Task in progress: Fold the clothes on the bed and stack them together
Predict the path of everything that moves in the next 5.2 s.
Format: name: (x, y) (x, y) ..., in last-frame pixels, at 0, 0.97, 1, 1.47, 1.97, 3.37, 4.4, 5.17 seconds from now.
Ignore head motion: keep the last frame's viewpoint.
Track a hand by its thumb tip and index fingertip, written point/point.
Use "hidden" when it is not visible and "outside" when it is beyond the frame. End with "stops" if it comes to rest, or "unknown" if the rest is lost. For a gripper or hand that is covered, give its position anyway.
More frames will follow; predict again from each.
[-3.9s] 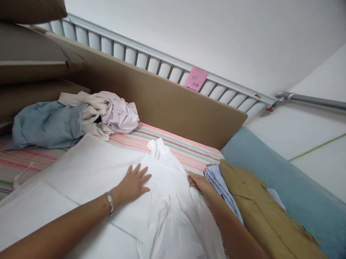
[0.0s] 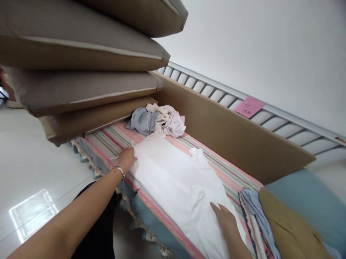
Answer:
white shirt: (178, 186) (174, 183) (173, 182) (177, 183) (181, 186) (181, 186) (200, 195) (197, 199)
left hand: (134, 158)/(133, 153) (128, 159)/(124, 160) stops
right hand: (213, 199)/(212, 201) (211, 192)/(210, 192) (210, 192)/(209, 192) (209, 216)/(211, 204) (193, 244)/(199, 228) unknown

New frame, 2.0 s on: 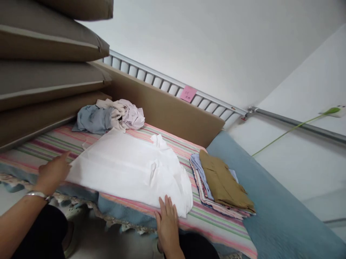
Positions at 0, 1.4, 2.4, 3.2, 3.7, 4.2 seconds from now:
white shirt: (135, 169) (135, 169) (154, 171) (155, 176) (152, 167) (158, 164)

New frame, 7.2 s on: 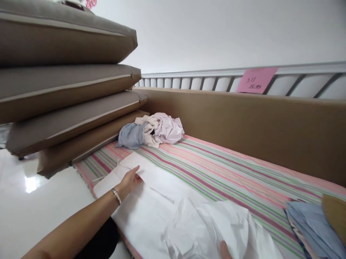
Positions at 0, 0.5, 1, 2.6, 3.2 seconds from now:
white shirt: (173, 219) (172, 217) (171, 217) hidden (163, 219)
left hand: (140, 166)/(142, 166) (132, 156)/(128, 151) (147, 164)/(141, 156) (196, 216)/(195, 199) (195, 217)/(193, 196)

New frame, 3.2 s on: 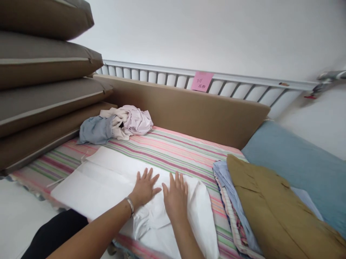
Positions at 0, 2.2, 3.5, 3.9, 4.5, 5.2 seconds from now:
white shirt: (135, 198) (143, 193) (180, 218) (176, 211) (177, 212) (174, 216)
left hand: (160, 188)/(160, 174) (94, 151)/(94, 151) (179, 198)/(180, 187) (144, 209)/(149, 194) (151, 215)/(156, 198) (143, 183)/(139, 178)
right hand: (168, 185)/(173, 175) (137, 215)/(140, 198) unknown

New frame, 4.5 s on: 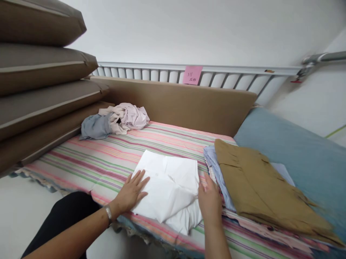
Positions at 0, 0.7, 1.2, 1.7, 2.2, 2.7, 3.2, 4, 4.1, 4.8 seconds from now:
white shirt: (168, 189) (166, 193) (161, 183) (159, 165) (149, 187) (153, 189) (154, 190) (156, 188) (157, 188) (154, 186)
left hand: (145, 192)/(149, 179) (138, 167)/(135, 164) (144, 161)/(145, 160) (118, 156)/(122, 154) (131, 176)/(134, 164) (140, 183)/(141, 170) (140, 183)/(142, 169) (139, 183)/(141, 169) (139, 183)/(141, 169) (133, 181)/(137, 170)
right hand: (197, 184)/(198, 172) (200, 184)/(202, 184) (187, 173)/(187, 173) unknown

